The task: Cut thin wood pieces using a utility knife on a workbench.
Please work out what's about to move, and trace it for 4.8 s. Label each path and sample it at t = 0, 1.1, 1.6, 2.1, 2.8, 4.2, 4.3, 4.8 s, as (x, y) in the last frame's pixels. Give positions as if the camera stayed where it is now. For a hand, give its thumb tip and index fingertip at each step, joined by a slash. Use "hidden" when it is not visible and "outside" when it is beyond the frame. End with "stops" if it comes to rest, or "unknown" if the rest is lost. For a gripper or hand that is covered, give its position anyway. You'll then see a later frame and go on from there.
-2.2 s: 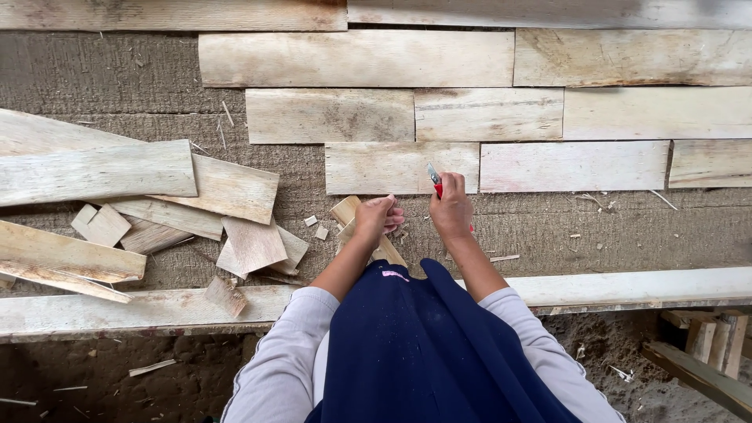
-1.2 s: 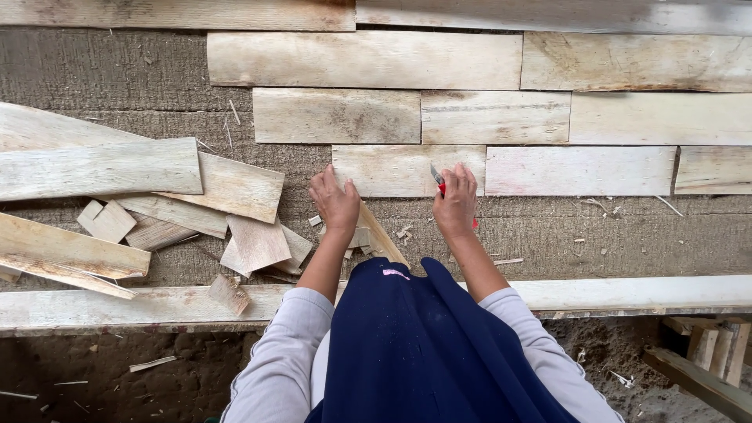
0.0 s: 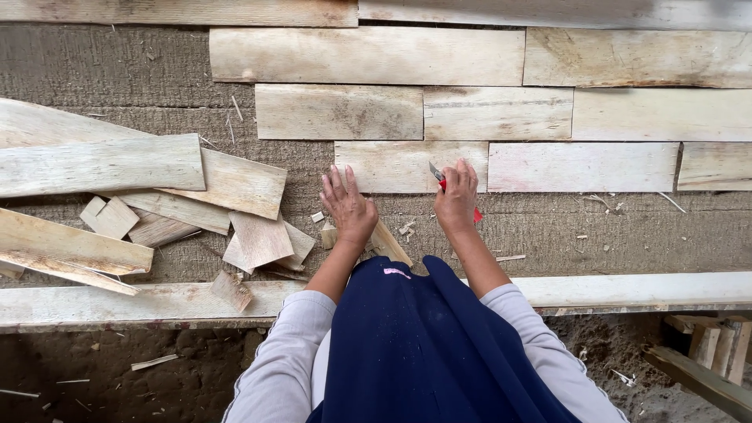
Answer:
red utility knife: (445, 184) (385, 245) (409, 249) (430, 279) (473, 262) (358, 248) (394, 246) (344, 232)
short pale veneer strip: (385, 240) (354, 228) (366, 246) (415, 248) (466, 256) (359, 231) (390, 247) (411, 242)
bunch of veneer scraps on a rectangular offcut: (297, 244) (297, 244) (297, 244) (297, 244) (297, 244) (297, 244) (297, 244) (270, 238)
left hand: (368, 201)/(347, 165) (333, 222)/(337, 200) (355, 242)/(340, 214) (413, 247)/(407, 241) (442, 282)/(454, 263) (281, 268)/(295, 239) (274, 264)/(290, 235) (274, 257)/(277, 245)
right hand: (442, 190)/(443, 175) (375, 254)/(385, 241) (401, 255)/(401, 245) (412, 292)/(425, 270) (456, 271)/(467, 258) (349, 260)/(356, 253) (380, 258)/(390, 251) (340, 246)/(343, 226)

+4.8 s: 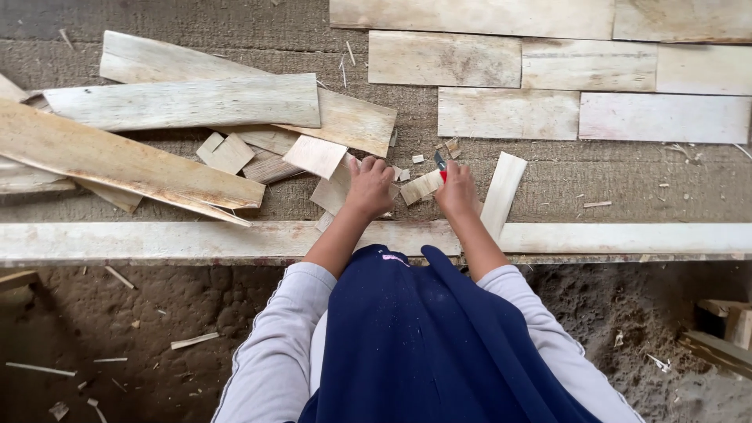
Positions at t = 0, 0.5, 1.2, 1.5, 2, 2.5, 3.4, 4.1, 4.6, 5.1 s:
red utility knife: (445, 176) (461, 190) stops
bunch of veneer scraps on a rectangular offcut: (367, 186) (395, 170) (409, 190) (399, 191) (408, 185) (331, 160) (303, 176) (327, 191) (333, 186) (347, 182)
small pale square veneer piece: (330, 194) (330, 194) (330, 194) (330, 194) (330, 194) (330, 194) (330, 194) (356, 182) (374, 174) (340, 177)
small stained veneer piece: (334, 228) (334, 228) (334, 228) (334, 228) (334, 228) (334, 228) (355, 213) (287, 184) (302, 180) hidden
left hand: (386, 194)/(390, 182) (391, 163)/(397, 151) (379, 168)/(389, 167) (376, 165)/(382, 166) (388, 165)/(385, 161) (284, 153)/(284, 145) (248, 171)/(249, 167) (296, 178)/(289, 166) (304, 174)/(296, 161) (321, 166)/(318, 157)
right hand: (444, 188)/(447, 169) (422, 202)/(413, 195) (436, 151)/(438, 145) (449, 158)/(457, 149) (434, 164)/(435, 160) (362, 214)/(359, 187) (348, 196)/(344, 201) (313, 180)/(297, 172) (360, 193)/(364, 174) (357, 159)/(351, 153)

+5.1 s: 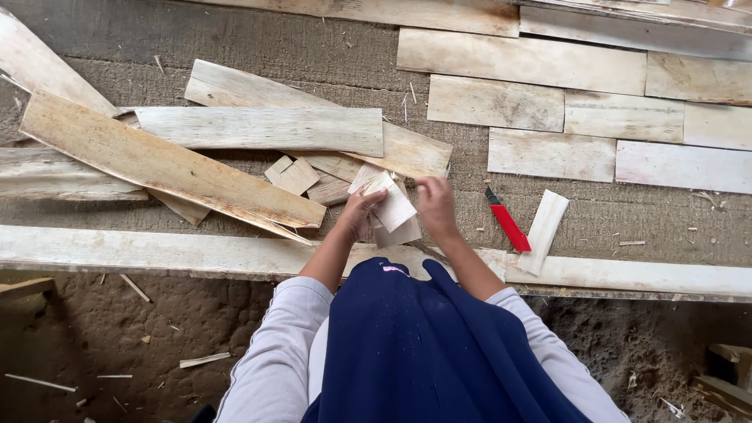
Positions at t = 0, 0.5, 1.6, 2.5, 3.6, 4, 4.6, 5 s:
bunch of veneer scraps on a rectangular offcut: (390, 209) (387, 213) (414, 223) (408, 227) (354, 212) (408, 212) (455, 218) (479, 217)
pinkish square veneer piece: (369, 179) (369, 179) (369, 179) (369, 179) (395, 193) (408, 208) (454, 214) (478, 215)
small pale square veneer piece: (392, 204) (386, 207) (415, 219) (409, 222) (357, 210) hidden hidden hidden
left hand: (386, 193)/(379, 185) (386, 195)/(378, 187) (399, 192)/(399, 196) (390, 197)/(392, 200) (328, 196)/(328, 197) (402, 188)/(395, 185) (454, 193)/(445, 199) (483, 194)/(470, 200)
right hand: (420, 189)/(414, 183) (430, 188)/(436, 171) (443, 187)/(449, 175) (462, 176)/(462, 173) (409, 198)/(413, 184) (467, 218)/(466, 214) (477, 214)/(478, 209) (528, 232)/(520, 224)

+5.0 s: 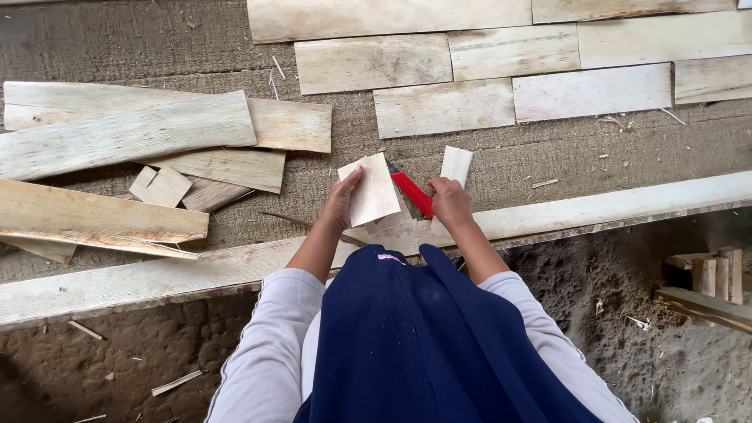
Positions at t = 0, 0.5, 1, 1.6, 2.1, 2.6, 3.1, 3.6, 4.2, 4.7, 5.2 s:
short pale veneer strip: (452, 179) (468, 190) (460, 198) stops
bunch of veneer scraps on a rectangular offcut: (371, 192) (379, 190) (377, 195) (252, 204) (250, 217) (306, 216) (253, 214) (221, 222) (116, 243) (125, 234) (128, 224)
pinkish square veneer piece: (370, 189) (378, 188) (375, 193) (252, 202) (252, 216) (307, 215) (253, 210) (224, 220) (122, 244) (130, 236) (142, 238)
notched square veneer piece: (161, 187) (161, 187) (161, 187) (161, 187) (161, 187) (161, 187) (161, 187) (161, 187) (157, 187) (99, 180) (120, 209)
thin dark wood sliver: (311, 227) (311, 227) (311, 227) (311, 227) (311, 227) (311, 227) (309, 231) (212, 203) (95, 230) (109, 220) (126, 215)
left hand: (366, 167)/(362, 175) (375, 165)/(366, 174) (369, 168)/(366, 173) (240, 184)/(242, 186) (247, 199)/(252, 198) (298, 189)/(304, 193) (239, 194)/(243, 195) (199, 197)/(217, 195) (92, 221)/(108, 216) (96, 210)/(124, 205) (111, 207)/(121, 203)
right hand: (437, 194)/(428, 188) (432, 211)/(438, 197) (429, 162)/(436, 152) (347, 212)/(351, 199) (358, 219)/(359, 211) (314, 204)/(317, 198) (319, 232)/(318, 224) (227, 207)/(238, 194) (169, 194)/(187, 180) (111, 185)/(133, 173) (151, 185)/(158, 183)

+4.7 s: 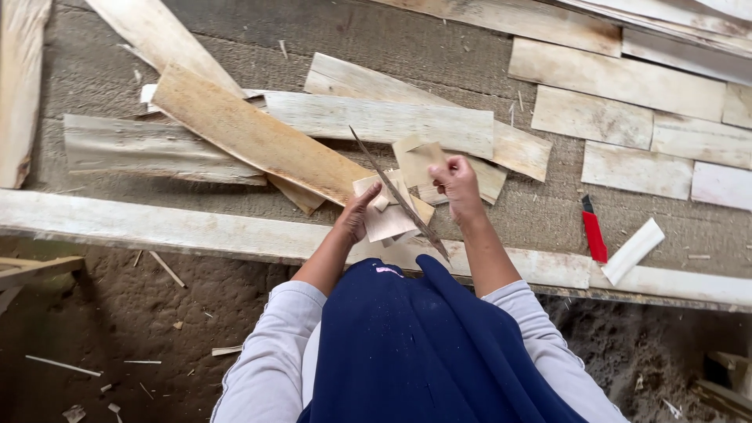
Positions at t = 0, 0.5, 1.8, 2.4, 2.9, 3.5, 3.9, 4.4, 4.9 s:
bunch of veneer scraps on a rectangular offcut: (387, 208) (404, 202) (400, 203) (407, 209) (401, 214) (403, 213) (406, 212) (415, 212) (402, 210)
pinkish square veneer piece: (385, 210) (407, 216) (407, 217) (412, 223) (404, 229) (407, 227) (410, 226) (419, 225) (408, 224)
notched square veneer piece: (419, 162) (405, 188) (396, 189) (408, 195) (403, 202) (404, 202) (405, 199) (414, 198) (395, 195)
olive-tan veneer strip: (476, 179) (476, 179) (493, 171) (468, 130) (414, 108) (408, 118) stops
short brown veneer piece: (437, 187) (437, 187) (437, 187) (437, 187) (437, 187) (446, 189) (452, 190) (440, 193) (419, 234)
thin dark wood sliver: (399, 195) (429, 196) (424, 192) (413, 183) (403, 176) (407, 175) (414, 176) (450, 227) (424, 210)
left hand: (385, 183)/(383, 183) (406, 185)/(398, 182) (395, 188)/(388, 184) (404, 194)/(397, 190) (398, 201)/(392, 195) (402, 200)/(393, 193) (401, 199)/(392, 193) (410, 198)/(402, 194) (391, 193)/(366, 185)
right hand: (429, 169)/(444, 164) (440, 176)/(441, 175) (513, 182)/(514, 177) (471, 158)/(479, 146) (447, 202)/(447, 175) (457, 201)/(464, 175) (466, 190)/(467, 163) (459, 190)/(455, 166) (419, 194)/(417, 172)

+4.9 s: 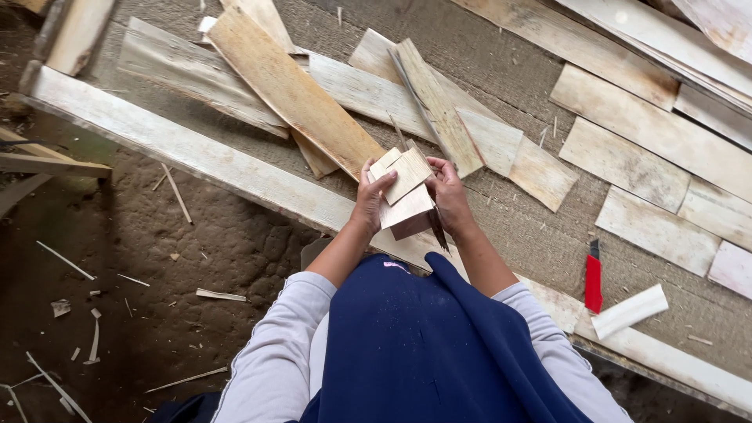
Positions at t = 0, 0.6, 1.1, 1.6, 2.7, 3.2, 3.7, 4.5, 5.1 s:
bunch of veneer scraps on a rectangular offcut: (404, 192) (277, 125) (215, 122) (216, 132) (165, 52) outside outside hidden hidden
pinkish square veneer piece: (405, 206) (275, 136) (216, 133) (216, 143) (161, 61) hidden hidden hidden hidden
notched square veneer piece: (401, 174) (266, 104) (202, 104) (206, 116) (154, 28) outside hidden hidden hidden
short brown veneer piece: (414, 220) (263, 147) hidden hidden hidden hidden hidden hidden hidden
thin dark wood sliver: (423, 194) (283, 104) (221, 106) (214, 111) (174, 72) hidden hidden hidden hidden
long orange-tan veneer plank: (305, 103) (319, 112) (347, 88) stops
grey weathered veneer plank: (200, 78) (200, 78) (200, 78) (200, 78) (200, 78) (200, 78) (200, 78) (213, 101) (198, 82)
narrow pale veneer strip: hidden hidden hidden hidden (309, 133) (309, 133) (309, 133) (282, 124) (298, 19)
ragged whitish veneer piece: (208, 26) (208, 26) (208, 26) (220, 46) outside outside hidden hidden hidden
left hand: (397, 170)/(377, 159) (259, 98)/(264, 99) (195, 97)/(197, 100) (195, 111)/(201, 111) (143, 20)/(162, 31) outside outside (246, 105)/(258, 109) (239, 88)/(257, 83)
right hand: (424, 178)/(428, 158) (331, 148)/(332, 102) (306, 102)/(305, 87) (263, 95)/(255, 58) outside outside outside (318, 116)/(316, 113) (339, 55)/(341, 45)

